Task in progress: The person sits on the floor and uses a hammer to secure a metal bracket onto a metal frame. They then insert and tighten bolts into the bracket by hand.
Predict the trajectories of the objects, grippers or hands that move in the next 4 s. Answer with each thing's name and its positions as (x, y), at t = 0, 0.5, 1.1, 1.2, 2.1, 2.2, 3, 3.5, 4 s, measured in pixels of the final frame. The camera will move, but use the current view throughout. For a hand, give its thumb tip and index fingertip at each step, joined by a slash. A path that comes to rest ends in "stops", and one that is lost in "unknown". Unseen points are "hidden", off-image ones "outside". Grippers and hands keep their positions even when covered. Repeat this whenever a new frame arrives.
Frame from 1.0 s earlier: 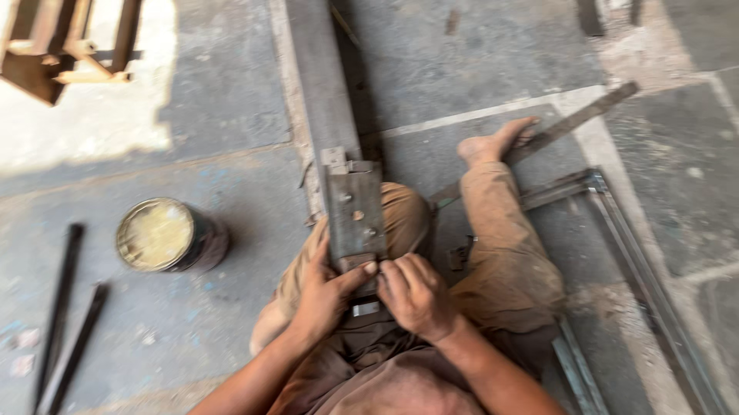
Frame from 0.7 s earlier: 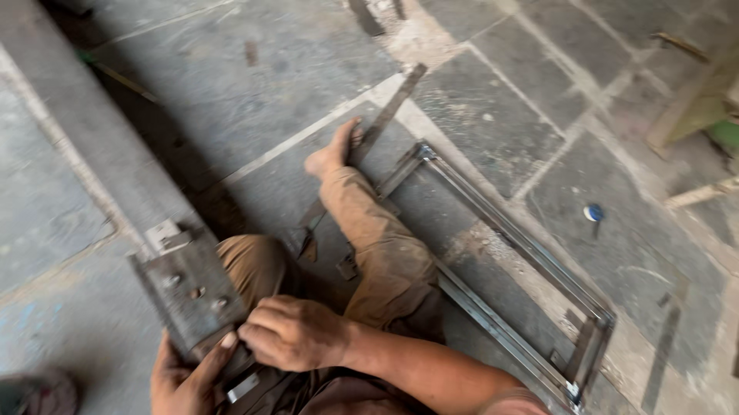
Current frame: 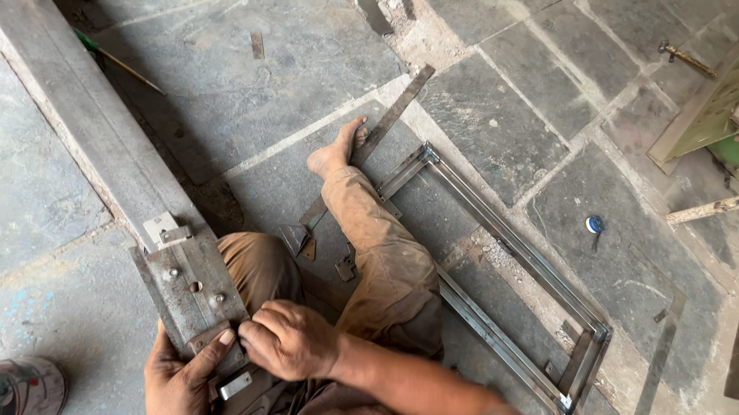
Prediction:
metal bracket plate with bolts: (200, 304) (229, 302) (224, 306) (222, 304) (248, 360) (243, 369) (237, 366) (178, 296) (183, 284)
left hand: (228, 337)/(201, 303) (240, 343)/(231, 304) (240, 340)/(226, 301) (240, 339)/(223, 300) (272, 410)/(231, 337) (257, 406)/(232, 329) (239, 400)/(236, 326) (122, 253)/(138, 249) (125, 244)/(140, 243)
right hand: (241, 341)/(245, 327) (256, 356)/(251, 348) (262, 343)/(256, 336) (262, 346)/(255, 338) (259, 377)/(263, 296) (242, 402)/(253, 304) (242, 378)/(240, 297) (273, 292)/(253, 288) (272, 317)/(253, 307)

